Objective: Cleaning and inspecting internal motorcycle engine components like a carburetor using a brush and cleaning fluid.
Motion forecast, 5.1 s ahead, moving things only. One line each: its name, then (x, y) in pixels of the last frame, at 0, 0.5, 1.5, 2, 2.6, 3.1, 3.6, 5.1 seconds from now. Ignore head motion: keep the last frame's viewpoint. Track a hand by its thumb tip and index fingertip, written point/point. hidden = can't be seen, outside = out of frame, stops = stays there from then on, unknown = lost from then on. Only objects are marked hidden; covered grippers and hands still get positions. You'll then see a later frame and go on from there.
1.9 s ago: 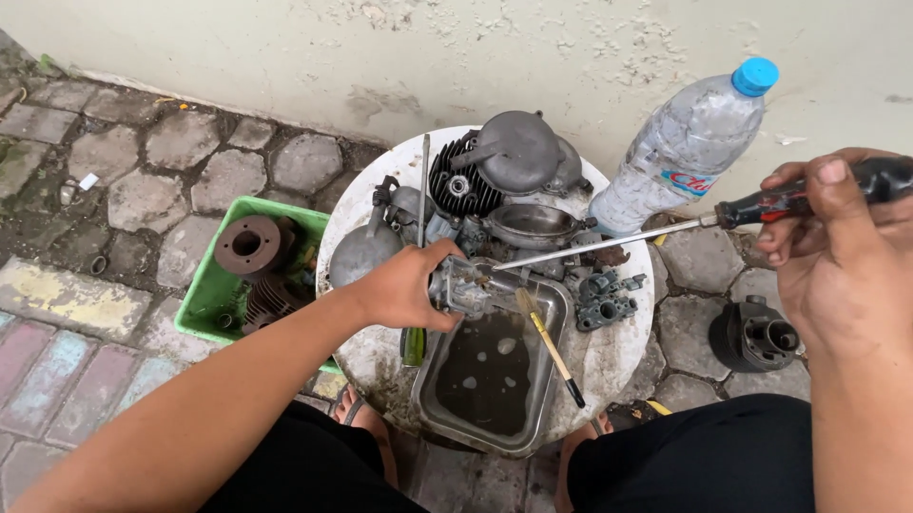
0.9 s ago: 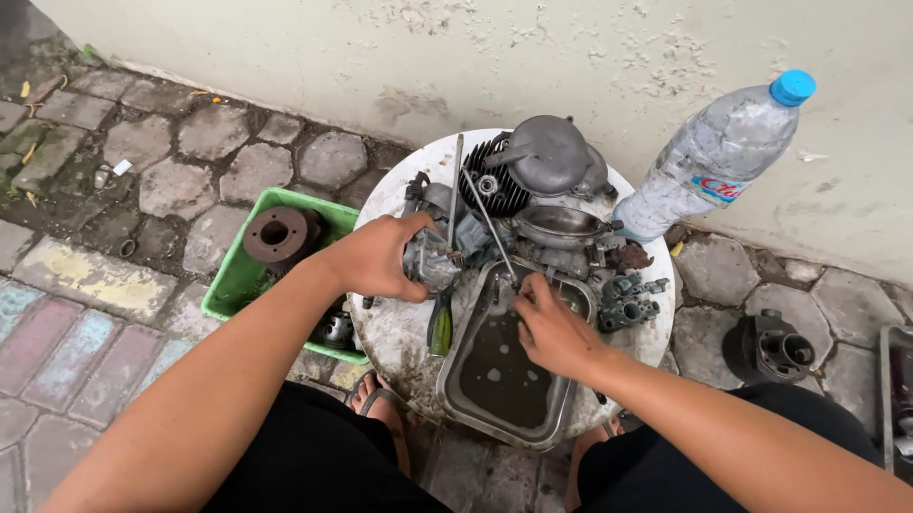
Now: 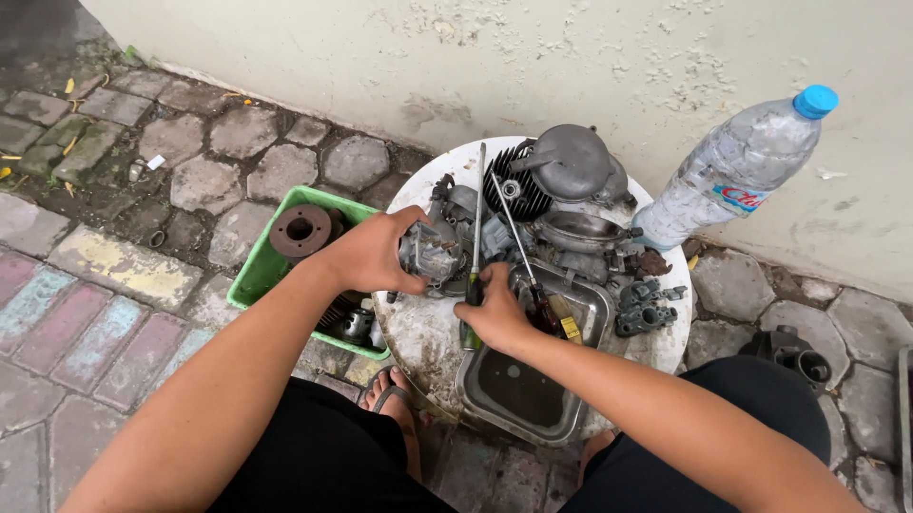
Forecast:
grey metal carburetor body: (431, 254) (455, 251) (475, 291) (482, 290) stops
green and black handled long screwdriver: (475, 249) (511, 245) (680, 314) (672, 323) stops
left hand: (425, 283)/(429, 234) (451, 285)/(455, 242) (467, 319)/(491, 277) (463, 317)/(504, 278) (465, 317)/(503, 279) stops
right hand: (453, 312)/(479, 280) (528, 329)/(527, 298) (750, 332)/(749, 320) (740, 335)/(729, 322) stops

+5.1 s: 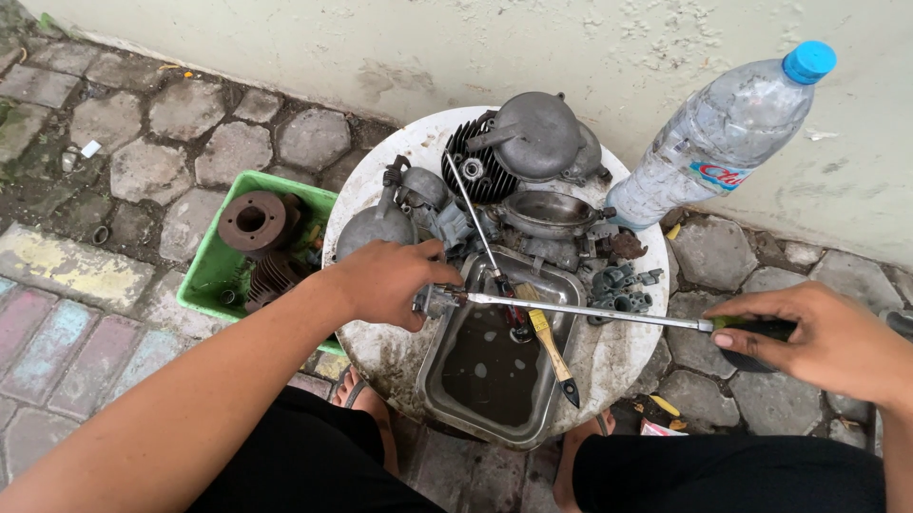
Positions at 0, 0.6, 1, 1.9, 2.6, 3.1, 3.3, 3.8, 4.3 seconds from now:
grey metal carburetor body: (435, 299) (420, 321) (414, 319) (420, 328) (420, 326) (424, 319) (427, 318) (427, 315) (417, 312)
green and black handled long screwdriver: (642, 318) (626, 329) (623, 322) (637, 339) (631, 335) (629, 323) stops
left hand: (419, 329)/(461, 285) (399, 353)/(425, 307) (398, 350)/(429, 301) (401, 359)/(431, 308) (401, 358)/(435, 305) (405, 350)/(434, 301) (408, 352)/(436, 301) (409, 349)/(436, 297) (402, 342)/(433, 291)
right hand: (716, 337)/(702, 321) (698, 357)/(691, 340) (697, 353)/(700, 323) (713, 372)/(703, 335) (692, 360)/(688, 328) (695, 343)/(688, 319) (710, 334)/(683, 312) (713, 350)/(688, 320) (720, 355)/(698, 312)

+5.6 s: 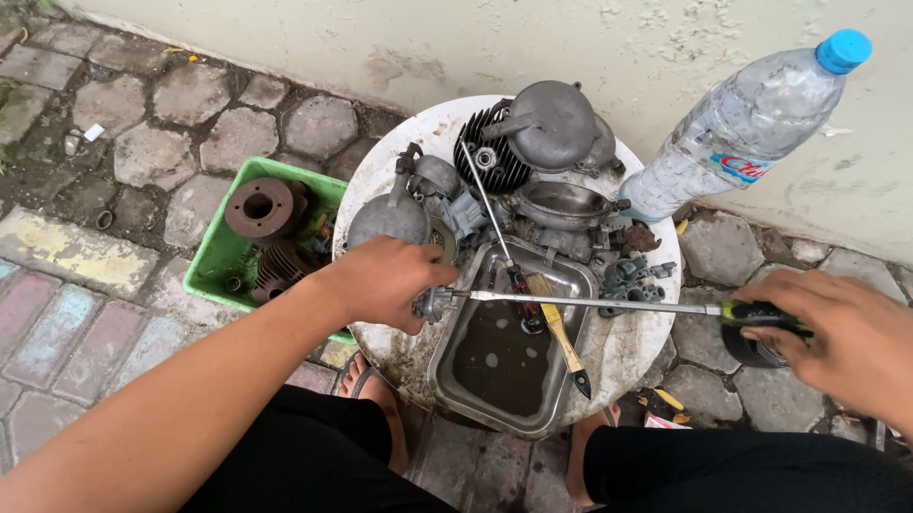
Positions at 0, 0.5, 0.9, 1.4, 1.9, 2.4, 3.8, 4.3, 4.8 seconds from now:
green and black handled long screwdriver: (653, 306) (655, 311) (656, 309) (656, 306) (664, 315) (663, 313) (669, 299) (671, 313) (662, 319)
right hand: (757, 336)/(739, 298) (751, 340)/(727, 305) (758, 336)/(737, 312) (768, 341)/(735, 311) (773, 345)/(747, 316) (765, 361)/(766, 332) (762, 329)/(756, 294) (770, 357)/(770, 309) (767, 384)/(754, 322)

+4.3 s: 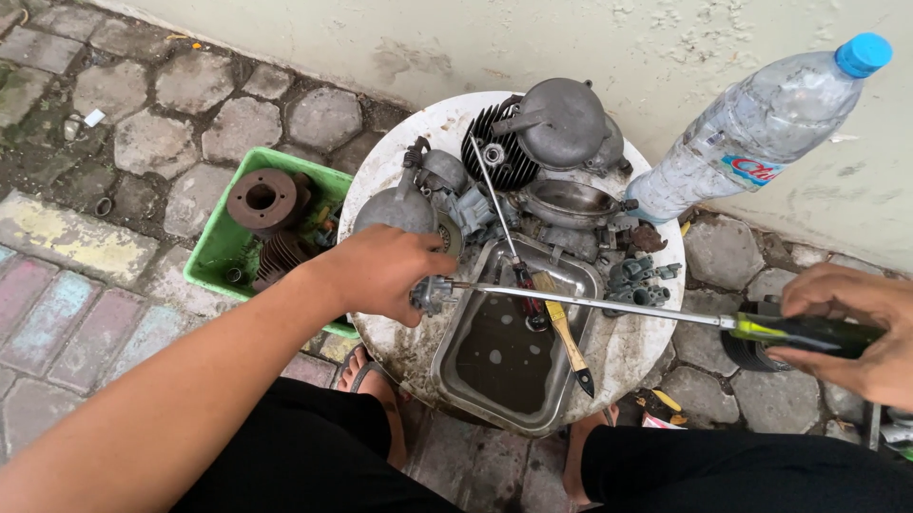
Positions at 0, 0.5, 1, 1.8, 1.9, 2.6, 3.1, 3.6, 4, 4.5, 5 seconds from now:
grey metal carburetor body: (432, 294) (428, 291) (434, 297) (448, 288) (463, 290) (508, 312) (492, 307) (489, 317) (488, 320) (492, 317) (478, 306)
green and black handled long screwdriver: (678, 315) (672, 325) (677, 325) (710, 322) (726, 312) (870, 207) (829, 172) (821, 175) (813, 177) (828, 174) (806, 178)
left hand: (414, 323)/(447, 276) (415, 321)/(444, 272) (421, 327)/(446, 283) (439, 318)/(448, 286) (451, 322)/(467, 280) (500, 342)/(505, 309) (487, 335)/(493, 295) (484, 346)/(487, 309) (480, 350)/(478, 316) (484, 344)/(481, 312) (474, 339)/(476, 310)
right hand: (776, 361)/(778, 313) (771, 387)/(761, 325) (772, 377)/(751, 325) (835, 381)/(826, 329) (850, 350)/(841, 301) outside outside outside outside outside outside

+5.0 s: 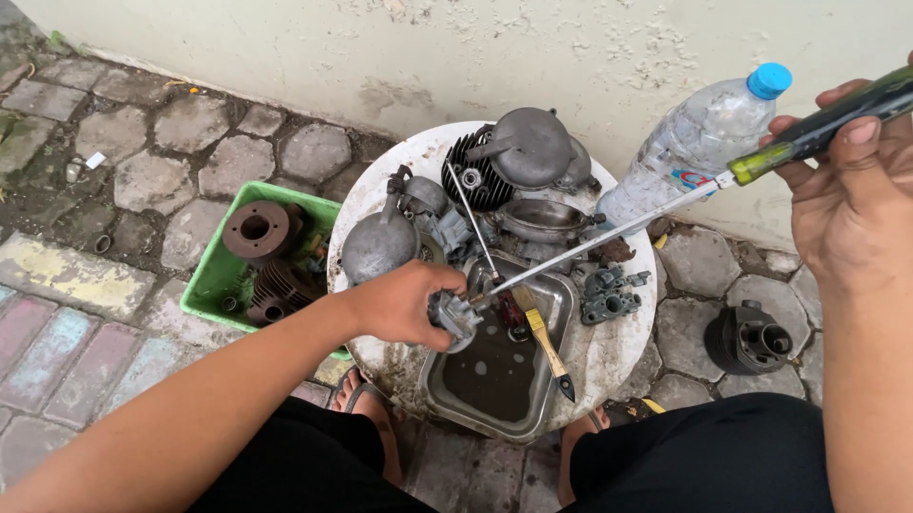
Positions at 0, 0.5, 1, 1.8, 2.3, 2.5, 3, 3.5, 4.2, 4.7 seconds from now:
grey metal carburetor body: (454, 316) (393, 216) (408, 246) (426, 262) (429, 259) (431, 259) (436, 265) (469, 286) (473, 297) (477, 293)
green and black handled long screwdriver: (709, 187) (535, 210) (454, 240) (447, 229) stops
small metal screw: hidden hidden hidden hidden hidden hidden (493, 244) (499, 266) hidden hidden
left hand: (451, 346)/(452, 320) (397, 241)/(395, 220) (416, 272)/(406, 246) (427, 287)/(425, 254) (435, 282)/(430, 246) (435, 287)/(433, 252) (438, 286)/(431, 252) (472, 311)/(462, 274) (475, 321)/(472, 282) (481, 316)/(474, 278)
right hand: (858, 120)/(848, 101) (574, 246)/(632, 220) (499, 302)/(481, 291) (483, 325)/(442, 295) (489, 301)/(480, 289) (486, 296)/(482, 289) (513, 239)/(499, 238) (511, 266)/(503, 263) (512, 281)/(507, 274) (515, 274)/(511, 278)

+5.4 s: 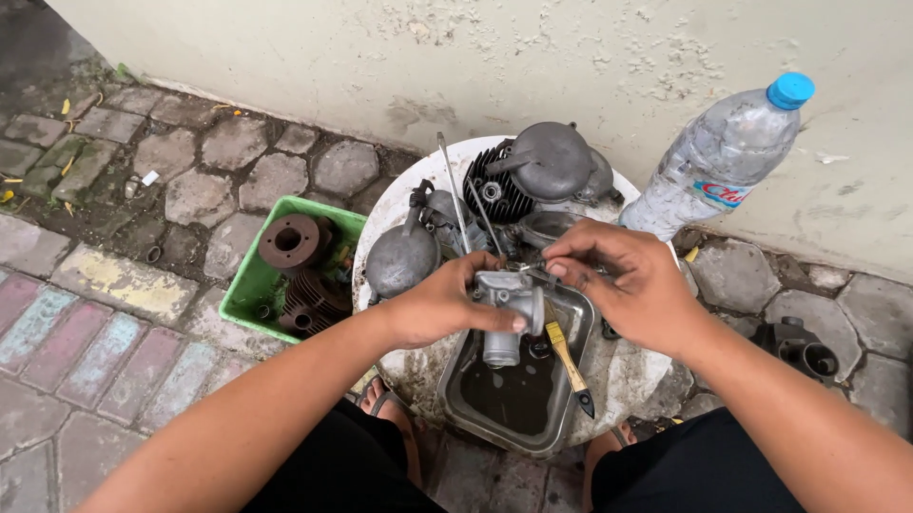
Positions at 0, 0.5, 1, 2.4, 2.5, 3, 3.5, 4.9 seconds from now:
grey metal carburetor body: (508, 309) (515, 312) (517, 310) (508, 317) (504, 314) (476, 298) (408, 295) (456, 305)
green and black handled long screwdriver: (466, 245) (466, 245) (466, 245) (466, 245) (466, 245) (466, 245) (466, 245) (712, 246)
small metal screw: (531, 266) (530, 298) hidden hidden hidden hidden hidden hidden
left hand: (525, 328)/(510, 290) (527, 326)/(515, 283) (534, 312)/(511, 300) (517, 313)/(494, 307) (522, 322)/(503, 312) (485, 327)/(476, 283) (413, 305)/(400, 269) (466, 307)/(432, 260)
right hand: (553, 263)/(548, 259) (546, 296)/(536, 296) (546, 288)/(534, 279) (549, 303)/(535, 299) (541, 307)/(536, 298) (519, 317)/(509, 316) (507, 343)/(470, 324) (808, 212)/(808, 204)

